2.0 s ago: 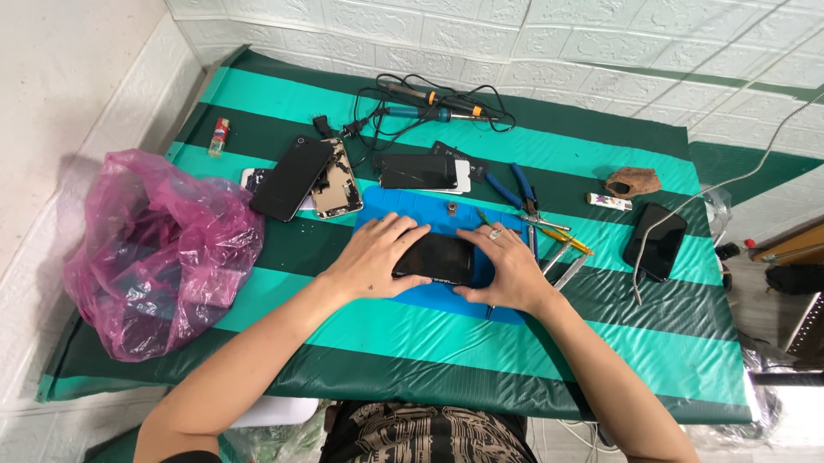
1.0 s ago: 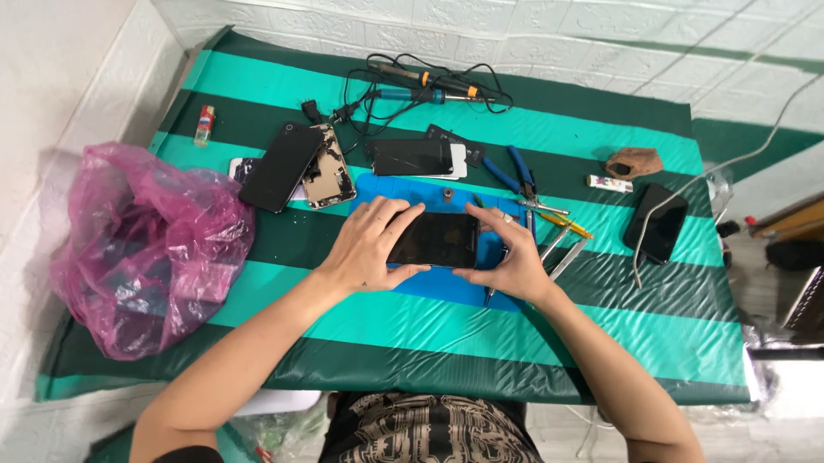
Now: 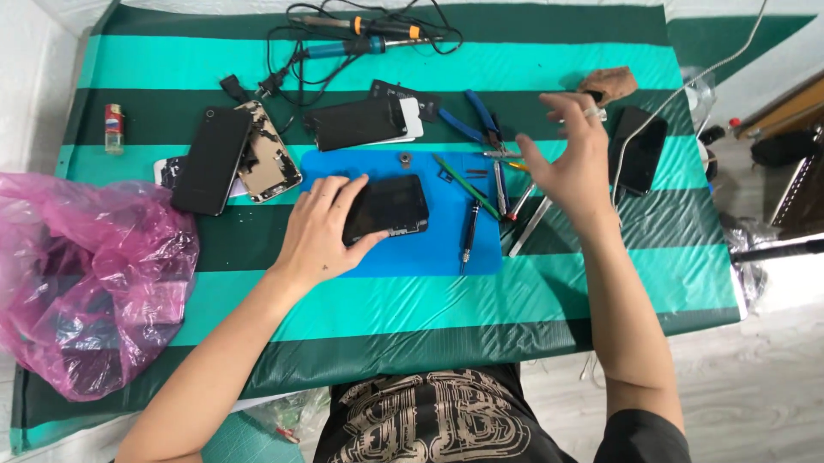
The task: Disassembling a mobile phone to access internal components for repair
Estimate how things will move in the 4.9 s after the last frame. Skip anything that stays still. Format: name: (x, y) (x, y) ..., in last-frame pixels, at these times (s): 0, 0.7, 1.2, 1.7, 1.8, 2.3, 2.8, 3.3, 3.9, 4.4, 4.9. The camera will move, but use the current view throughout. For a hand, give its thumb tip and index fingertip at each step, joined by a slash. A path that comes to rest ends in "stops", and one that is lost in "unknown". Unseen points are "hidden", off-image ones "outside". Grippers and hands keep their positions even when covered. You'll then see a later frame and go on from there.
black smartphone with loose screen: (385, 208) (376, 208) (376, 218) (389, 231) (387, 225) (379, 193) (385, 191) (369, 213) (362, 206) (364, 209) (361, 213)
left hand: (380, 233)/(365, 178) (384, 239)/(359, 171) (387, 250)/(359, 182) (369, 259)/(353, 181) (365, 258)/(351, 185) (338, 221)/(321, 156) (353, 230)/(335, 148) (397, 252)/(382, 170) (393, 242)/(390, 217) (389, 239)/(374, 167) (382, 234)/(374, 173)
right hand: (518, 138)/(542, 100) (406, 252)/(404, 198) (409, 267)/(402, 203) (429, 267)/(414, 204) (437, 259)/(423, 199) (455, 236)/(444, 172) (453, 233)/(445, 169) (436, 249)/(431, 183) (428, 229)/(433, 165) (429, 234)/(426, 173) (427, 240)/(419, 181)

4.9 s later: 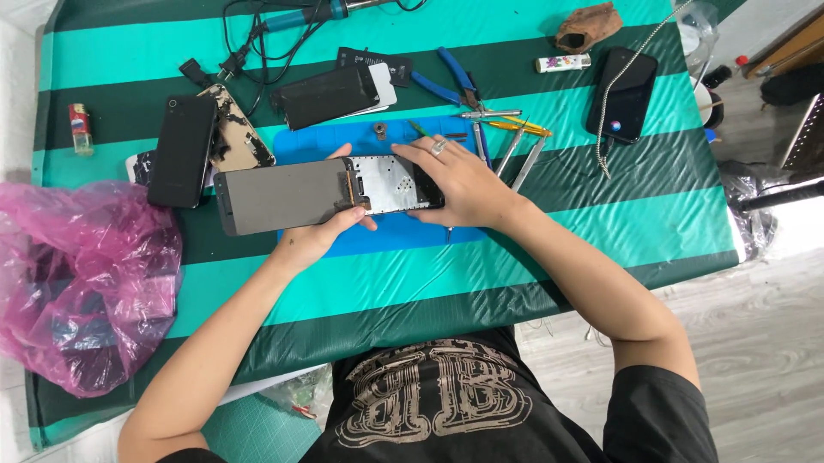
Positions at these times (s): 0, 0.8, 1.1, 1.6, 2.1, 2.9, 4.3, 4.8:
black smartphone with loose screen: (337, 189) (338, 192) (340, 192) (340, 193) (336, 194) (336, 193) (354, 195) (364, 194)
left hand: (361, 209)/(346, 146) (373, 220)/(346, 147) (372, 220)/(346, 145) (367, 217)/(348, 150) (368, 218)/(339, 148) (363, 221)/(338, 151) (342, 224)/(318, 140) (353, 224)/(324, 138)
right hand: (409, 211)/(393, 150) (414, 221)/(395, 143) (415, 220)/(394, 146) (413, 218)/(394, 147) (416, 223)/(394, 154) (413, 219)/(393, 157) (408, 225)/(391, 184) (406, 224)/(389, 174)

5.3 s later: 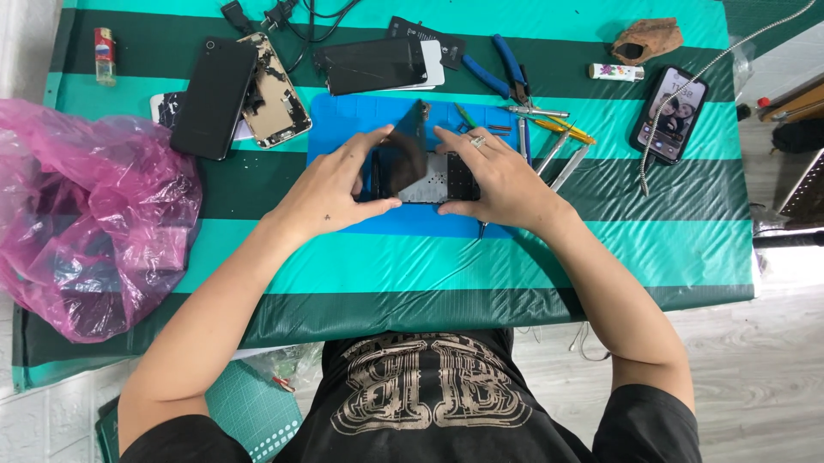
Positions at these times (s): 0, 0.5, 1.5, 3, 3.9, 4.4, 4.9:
black smartphone with loose screen: (416, 170) (423, 167) (421, 164) (427, 176) (424, 177) (427, 185) (431, 184)
left hand: (394, 201)/(390, 125) (393, 200)/(393, 131) (390, 200)/(397, 130) (386, 203)/(396, 132) (388, 205)/(397, 134) (395, 218)/(403, 145) (396, 211)/(404, 146)
right hand: (440, 212)/(436, 133) (457, 224)/(464, 101) (452, 196)/(459, 133) (481, 213)/(464, 135) (480, 208)/(460, 140) (477, 211)/(457, 149) (469, 205)/(451, 150)

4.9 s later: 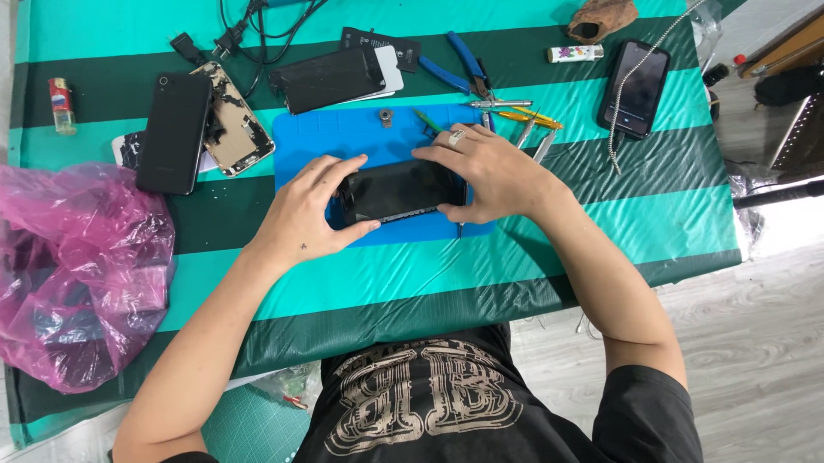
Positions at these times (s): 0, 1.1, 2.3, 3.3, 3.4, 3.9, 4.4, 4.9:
black smartphone with loose screen: (399, 192) (397, 188) (397, 199) (382, 181) (375, 181) (376, 187) (376, 192) (381, 192)
left hand: (368, 222)/(366, 158) (373, 225)/(374, 158) (367, 225)/(376, 166) (364, 217)/(342, 152) (364, 215)/(339, 146) (369, 221)/(344, 142) (385, 227)/(354, 147) (391, 241)/(366, 158)
right hand: (441, 207)/(415, 155) (427, 214)/(409, 138) (429, 226)/(403, 155) (426, 208)/(415, 137) (426, 207)/(415, 135) (424, 220)/(414, 124) (437, 223)/(446, 100) (417, 228)/(419, 128)

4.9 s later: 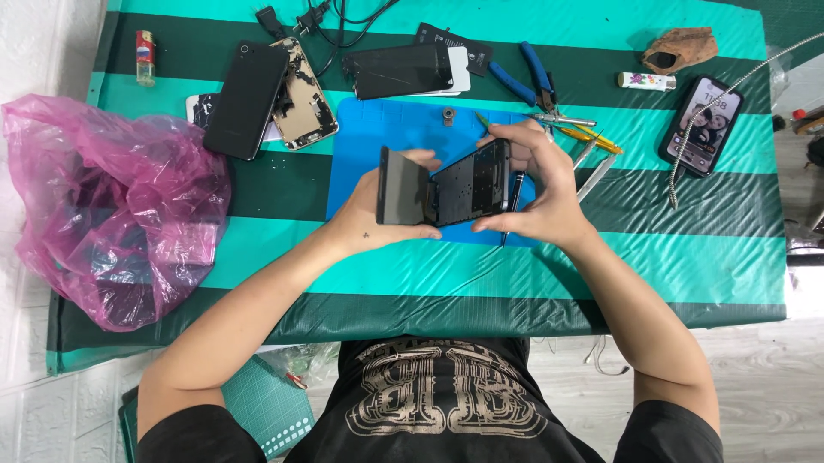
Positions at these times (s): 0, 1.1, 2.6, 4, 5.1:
black smartphone with loose screen: (442, 186) (447, 185) (422, 166) (426, 163) (409, 137)
left hand: (440, 236)/(430, 151) (453, 238)/(444, 153) (402, 198)/(404, 125) (402, 197)/(410, 142) (397, 174)/(398, 114)
right hand: (473, 228)/(493, 129) (441, 230)/(452, 141) (474, 177)/(477, 124) (462, 176)/(454, 151) (492, 127)/(486, 121)

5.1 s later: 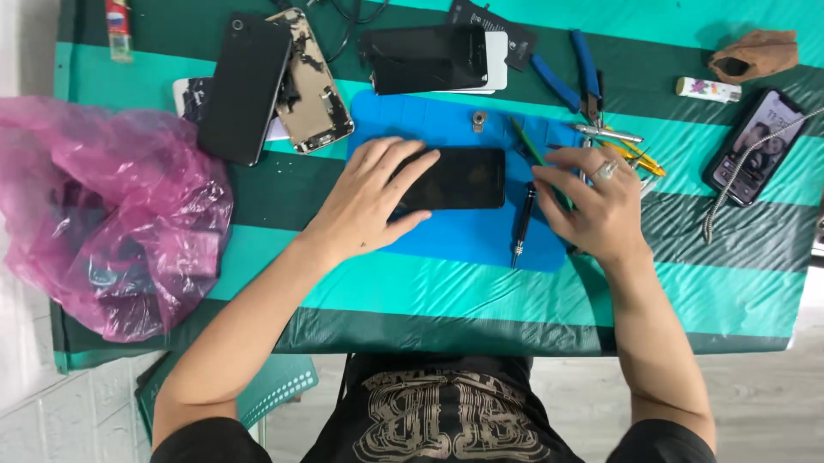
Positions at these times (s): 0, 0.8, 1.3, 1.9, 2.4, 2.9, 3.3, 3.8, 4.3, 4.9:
black smartphone with loose screen: (447, 179) (456, 194) (456, 196) (459, 201) (466, 186) (470, 180) (470, 177) (482, 168) (463, 159) (454, 163)
black and silver precision screwdriver: (523, 224) (523, 224) (523, 224) (523, 224) (535, 235) (541, 228) (576, 166) (573, 155) (568, 160) (560, 167)
left hand: (430, 213)/(438, 156) (440, 226)/(446, 169) (435, 229)/(447, 160) (446, 224)/(452, 149) (451, 214)/(474, 139) (455, 211)/(487, 135) (462, 207)/(483, 136) (478, 203)/(460, 115) (468, 178)/(468, 132) (474, 186)/(452, 128)
right hand: (537, 179)/(533, 173) (543, 206)/(540, 198) (552, 188)/(555, 183) (547, 187)/(548, 185) (560, 223)/(540, 208) (528, 215)/(541, 195) (576, 138)/(582, 122) (560, 151)/(556, 126) (511, 182)/(506, 150) (480, 211)/(480, 173)

